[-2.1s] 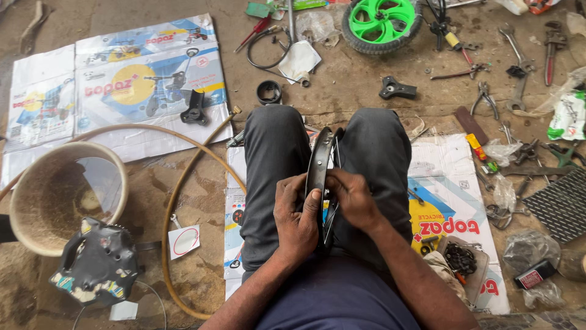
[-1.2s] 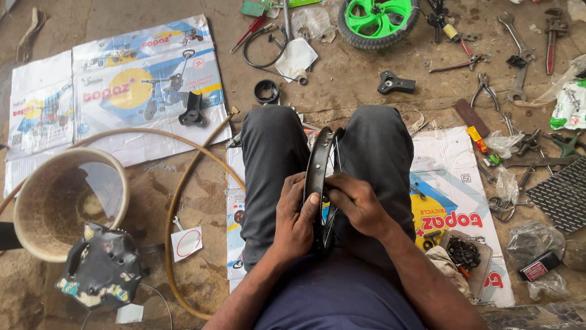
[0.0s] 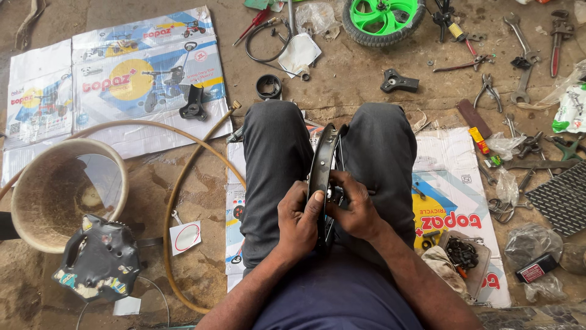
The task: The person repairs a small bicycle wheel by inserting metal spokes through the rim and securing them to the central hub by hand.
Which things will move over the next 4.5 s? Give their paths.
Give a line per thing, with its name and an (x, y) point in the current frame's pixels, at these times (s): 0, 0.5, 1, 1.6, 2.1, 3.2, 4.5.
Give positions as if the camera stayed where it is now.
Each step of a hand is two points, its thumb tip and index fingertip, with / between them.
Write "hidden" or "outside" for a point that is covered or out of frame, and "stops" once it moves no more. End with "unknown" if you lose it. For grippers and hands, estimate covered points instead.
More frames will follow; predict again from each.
left hand: (322, 194)/(319, 202) (320, 196)/(318, 184) (319, 197)/(317, 189) (319, 201)/(323, 186) (319, 200)/(322, 186) (337, 217)/(316, 177) (352, 218)/(322, 172)
right hand: (321, 203)/(325, 177) (328, 198)/(324, 183) (325, 203)/(322, 190) (327, 203)/(322, 192) (330, 200)/(328, 189) (349, 183)/(342, 174) (347, 206)/(342, 191)

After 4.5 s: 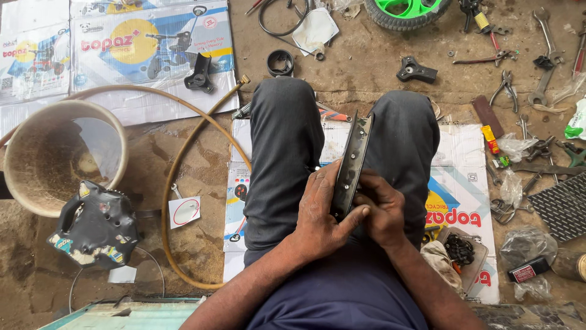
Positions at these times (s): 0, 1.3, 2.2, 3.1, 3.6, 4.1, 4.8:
small black spoked bicycle wheel rim: (351, 169) (358, 169) (350, 169) (354, 170) (345, 180) (349, 175) (354, 174)
left hand: (366, 209)/(341, 159) (374, 217)/(344, 164) (366, 218)/(335, 165) (362, 195)/(344, 156) (333, 177)/(335, 162) (348, 198)/(340, 176) (351, 195)/(340, 172)
right hand: (359, 196)/(354, 179) (347, 190)/(351, 173) (338, 190)/(346, 169) (369, 167)/(366, 161) (349, 181)/(350, 171) (348, 175)/(337, 167) (345, 188)/(348, 159)

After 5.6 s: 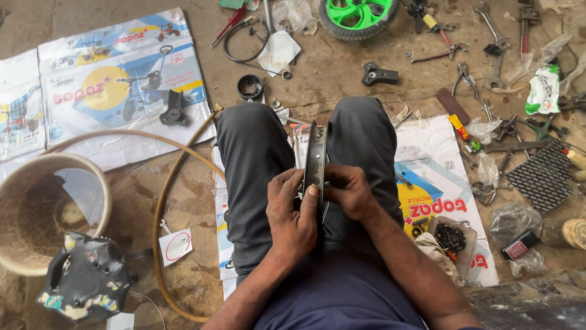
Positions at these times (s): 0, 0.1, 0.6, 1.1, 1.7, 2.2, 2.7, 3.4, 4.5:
left hand: (312, 188)/(306, 170) (312, 189)/(307, 174) (297, 192)/(302, 179) (317, 196)/(298, 183) (313, 193)/(289, 169) (319, 172)/(313, 147) (313, 199)/(304, 177) stops
right hand: (321, 193)/(314, 178) (317, 193)/(311, 179) (324, 201)/(319, 191) (302, 190)/(307, 178) (309, 177)/(320, 179) (346, 182)/(345, 174) (323, 196)/(315, 182) (321, 202)/(318, 194) (319, 195)/(303, 187)

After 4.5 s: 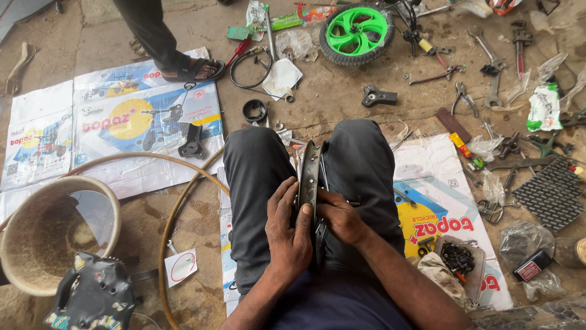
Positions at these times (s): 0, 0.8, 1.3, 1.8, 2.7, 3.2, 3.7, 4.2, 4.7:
left hand: (307, 206)/(298, 184) (301, 206)/(294, 184) (307, 212)/(296, 193) (306, 218)/(298, 193) (311, 208)/(306, 186) (310, 210)/(305, 188) (313, 215)/(308, 192) (307, 219)/(307, 194) (289, 211)/(304, 194)
right hand: (316, 207)/(300, 199) (304, 198)/(315, 195) (315, 209)/(303, 196) (309, 201)/(313, 196) (320, 208)/(312, 205) (320, 210)/(312, 203) (321, 220)/(315, 203) (320, 231)/(314, 208) (321, 226)/(330, 222)

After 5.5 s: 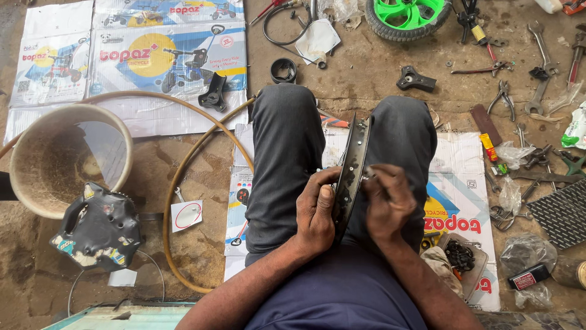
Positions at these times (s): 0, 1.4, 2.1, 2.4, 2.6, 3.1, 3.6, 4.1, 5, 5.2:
left hand: (326, 188)/(342, 170) (371, 222)/(344, 171) (356, 192)/(341, 162) (345, 200)/(336, 171) (347, 203)/(337, 179) (351, 201)/(338, 181) (348, 203)/(335, 182) (348, 202)/(333, 182) (346, 207)/(333, 179) (353, 182)/(342, 157)
right hand: (366, 180)/(370, 169) (357, 195)/(353, 182) (353, 194)/(356, 181) (351, 190)/(351, 179) (350, 187)/(344, 177) (343, 199)/(346, 177) (354, 203)/(342, 177) (336, 183)/(342, 171) (335, 189)/(343, 180) (351, 192)/(354, 183)

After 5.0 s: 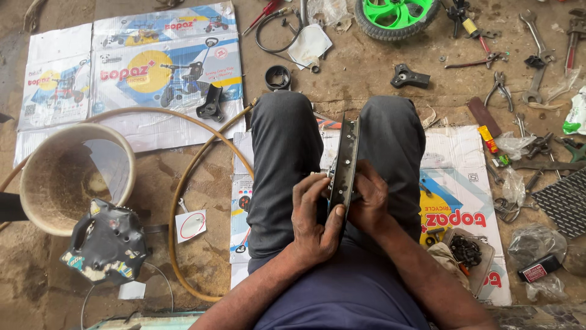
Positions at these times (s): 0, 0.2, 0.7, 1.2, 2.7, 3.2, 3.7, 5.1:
left hand: (339, 206)/(325, 179) (345, 181)/(333, 156) (336, 221)/(331, 189) (340, 190)/(332, 166) (309, 179)/(336, 178) (329, 189)/(325, 168) (354, 222)/(328, 177) (368, 221)/(337, 169)
right hand: (330, 188)/(337, 180) (346, 191)/(347, 182) (356, 191)/(360, 186) (344, 191)/(339, 181) (331, 188)/(356, 199) (355, 187)/(354, 181) (354, 196)/(354, 183) (355, 199)/(354, 181)

